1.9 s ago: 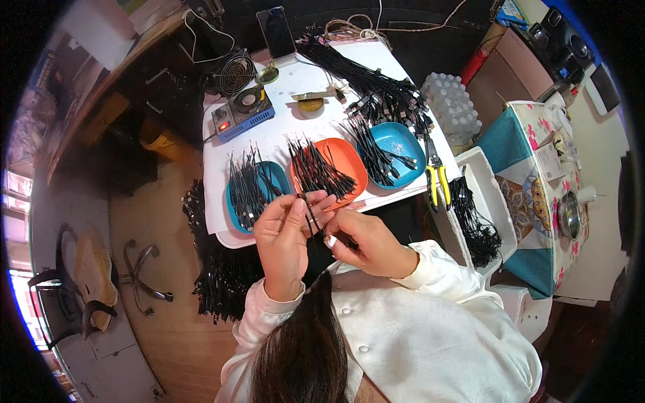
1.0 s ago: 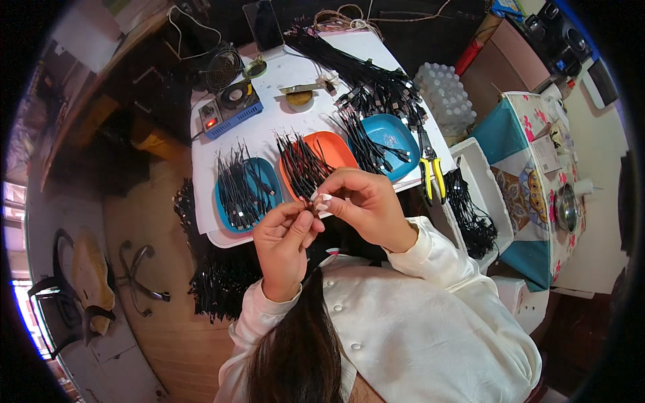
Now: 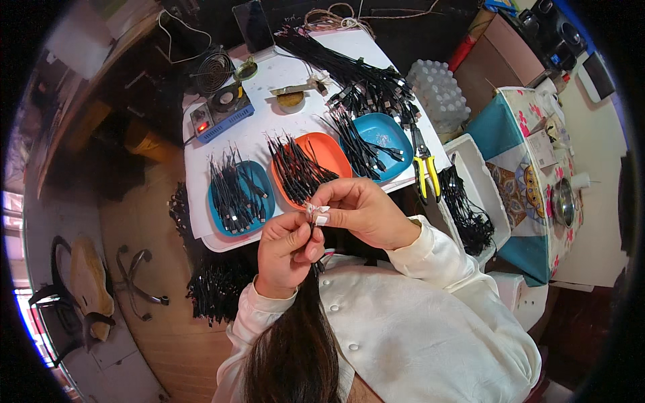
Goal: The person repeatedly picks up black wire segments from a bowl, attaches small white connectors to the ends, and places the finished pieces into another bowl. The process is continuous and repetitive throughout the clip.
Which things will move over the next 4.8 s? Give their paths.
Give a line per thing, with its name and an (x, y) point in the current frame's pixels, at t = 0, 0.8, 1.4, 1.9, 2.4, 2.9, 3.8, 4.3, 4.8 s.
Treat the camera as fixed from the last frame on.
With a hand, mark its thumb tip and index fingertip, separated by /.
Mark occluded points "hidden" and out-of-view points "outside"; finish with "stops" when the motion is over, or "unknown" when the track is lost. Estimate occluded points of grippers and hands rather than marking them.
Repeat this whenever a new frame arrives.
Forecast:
bunch of black cables: (311, 222) (314, 225) (328, 215) (310, 188) (304, 195) (332, 189) (331, 185) (338, 197) (313, 184)
short black cable: hidden hidden hidden (352, 147) (350, 148) (340, 185) (334, 180) hidden hidden
left hand: (298, 227)/(311, 225) (301, 229)/(313, 222) (326, 224)/(326, 210) (308, 196)/(313, 189) (302, 197)/(311, 193) (324, 180)/(331, 168) (326, 191)/(330, 182) (335, 206)/(341, 201) (312, 191)/(322, 193)
right hand: (319, 214)/(310, 210) (322, 221)/(314, 215) (332, 207)/(316, 201) (353, 144)/(360, 145) (351, 150)/(361, 149) (342, 194)/(346, 190) (347, 178)/(343, 177) (346, 181)/(337, 191) (383, 83)/(390, 83)

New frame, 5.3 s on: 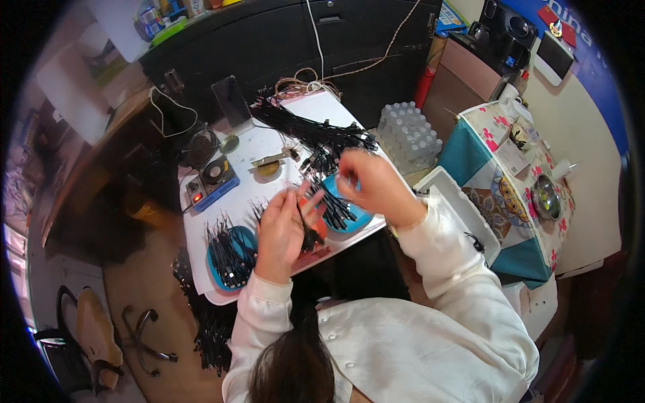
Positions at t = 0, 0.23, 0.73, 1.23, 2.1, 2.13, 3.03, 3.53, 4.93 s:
bunch of black cables: (300, 214) (287, 186) (294, 239) (301, 239) (304, 240) (304, 241) (326, 262) (318, 255) (324, 274)
long black USB cable: (328, 186) (311, 250) (307, 235) (310, 235) hidden hidden hidden hidden hidden
left hand: (289, 193)/(298, 189) (271, 146)/(281, 149) (290, 240)/(299, 238) (303, 246)/(306, 239) (307, 248)/(304, 235) (306, 248)/(305, 236) (324, 267)/(330, 261) (315, 261)/(321, 259) (318, 287)/(320, 273)
right hand: (341, 181)/(348, 177) (334, 283)/(339, 278) (329, 221)/(321, 216) (322, 224)/(321, 219) (319, 239)/(318, 233) (319, 239)/(316, 233) (327, 248)/(315, 244) (321, 238)/(321, 242) (335, 269)/(335, 274)

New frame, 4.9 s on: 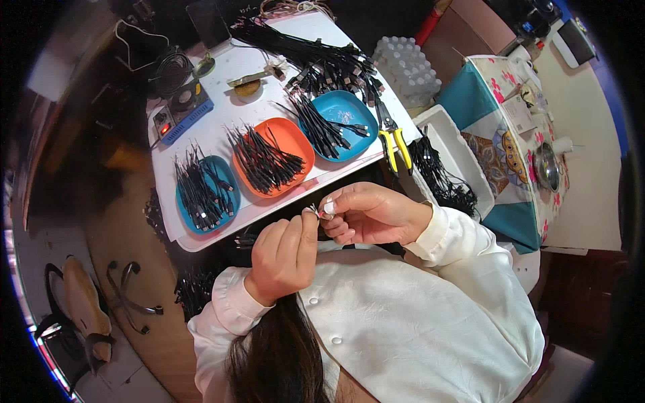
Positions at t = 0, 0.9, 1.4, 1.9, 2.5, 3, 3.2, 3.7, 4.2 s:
bunch of black cables: (313, 213) (307, 237) (302, 241) (301, 240) (317, 243) (310, 248) (310, 239) (306, 230) (267, 194)
left hand: (305, 229)/(309, 211) (304, 244)/(309, 235) (292, 242)/(298, 235) (288, 243)/(299, 234) (313, 248)/(314, 241) (296, 250)/(306, 245) (302, 245)/(309, 236) (299, 230)/(302, 223) (270, 187)/(272, 182)
right hand: (328, 207)/(327, 214) (329, 229)/(323, 213) (340, 201)/(336, 197) (324, 210)/(320, 201) (327, 239)/(328, 238) (324, 247)/(320, 238) (320, 239)/(320, 230) (325, 233)/(318, 216) (325, 194)/(319, 167)

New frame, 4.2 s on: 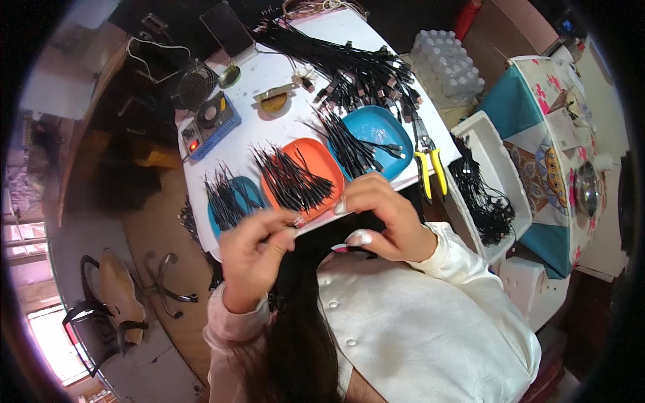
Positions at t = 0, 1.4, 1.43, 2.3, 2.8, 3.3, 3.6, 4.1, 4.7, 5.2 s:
bunch of black cables: (292, 226) (210, 179) (207, 180) (195, 182) (196, 183) (489, 221) (502, 197) hidden hidden hidden
short black connector cable: hidden hidden hidden hidden hidden hidden hidden hidden (241, 193) (220, 197)
left hand: (292, 226)/(295, 220) (215, 126)/(214, 126) (209, 126)/(208, 126) (200, 122)/(199, 120) (208, 128)/(205, 125) (372, 214)/(356, 164) (336, 239)/(338, 225) (233, 231)/(230, 225) (241, 185)/(240, 194) (223, 191)/(223, 188)
right hand: (347, 235)/(342, 210) (354, 206)/(345, 200) (352, 208)/(343, 201) (347, 211)/(338, 202) (344, 222)/(337, 200) (496, 219)/(482, 215) (524, 195)/(528, 195) (463, 160)/(461, 155) (295, 178)/(307, 172) (287, 181)/(300, 176)

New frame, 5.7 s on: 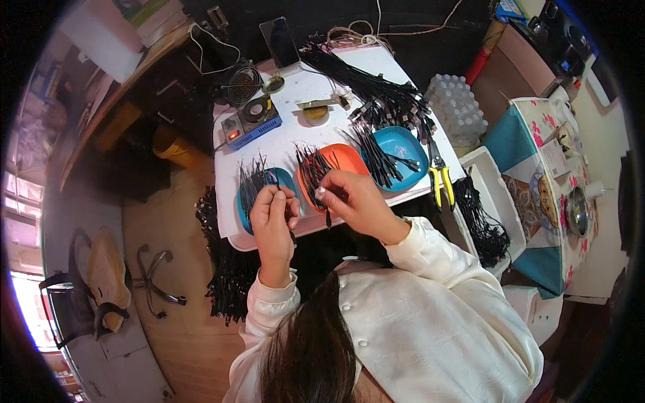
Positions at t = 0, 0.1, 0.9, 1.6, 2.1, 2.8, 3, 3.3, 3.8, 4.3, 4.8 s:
short black connector cable: (283, 207) (299, 199) (328, 210) (330, 214) (322, 229) (336, 240) (343, 260) (304, 239) (312, 233) (310, 233) (318, 244)
short black connector cable: (326, 207) (319, 211) (331, 212) (332, 214) (324, 230) (338, 242) (345, 263) (305, 241) (313, 234) (311, 234) (320, 245)
left hand: (278, 186)/(289, 189) (291, 191)/(303, 191) (321, 203)/(331, 198) (324, 215)/(335, 213) (340, 223)/(337, 214) (338, 232)/(342, 222) (333, 241)/(346, 227) (328, 224)/(324, 209) (344, 224)/(340, 217) (342, 225)/(341, 218) (340, 242)/(343, 230)
right hand: (320, 193)/(326, 191) (323, 213)/(328, 207) (341, 226)/(341, 214) (341, 208)/(338, 206) (344, 216)/(350, 210) (347, 231)/(352, 221) (348, 227)/(353, 219) (348, 222)/(354, 217) (346, 221)/(355, 205) (339, 224)/(344, 206) (346, 232)/(346, 228)

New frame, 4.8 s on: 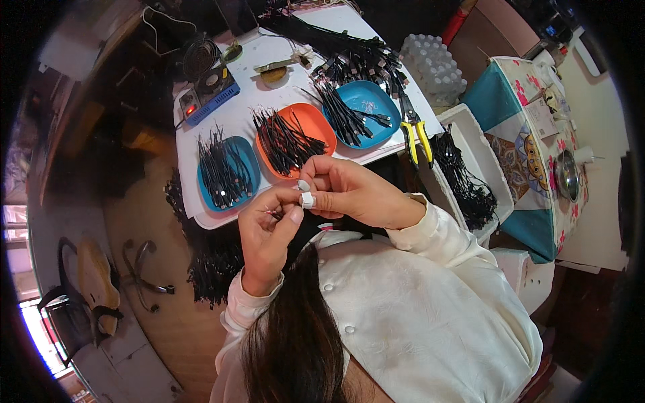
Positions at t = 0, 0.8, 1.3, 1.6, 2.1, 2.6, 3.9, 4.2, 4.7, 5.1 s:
short black connector cable: (276, 213) (298, 239) (302, 240) (305, 240) (305, 241) (308, 242) (325, 245) (322, 250) (321, 243) (321, 240)
short black connector cable: (278, 214) (300, 240) (304, 241) (307, 241) (307, 242) (309, 243) (327, 245) (325, 249) (324, 243) (325, 240)
left hand: (300, 208)/(303, 195) (323, 232)/(326, 222) (327, 235)/(329, 223) (330, 234)/(332, 224) (331, 233)/(332, 222) (333, 235)/(335, 225) (323, 246)/(321, 244) (321, 252)/(322, 248) (317, 243)/(317, 242) (316, 244)/(315, 241)
right hand: (305, 197)/(306, 193) (328, 227)/(331, 218) (332, 228)/(335, 220) (332, 229)/(335, 220) (334, 228)/(335, 220) (336, 229)/(337, 221) (336, 242)/(333, 234) (336, 242)/(329, 235) (330, 238)/(328, 230) (332, 226)/(326, 217)

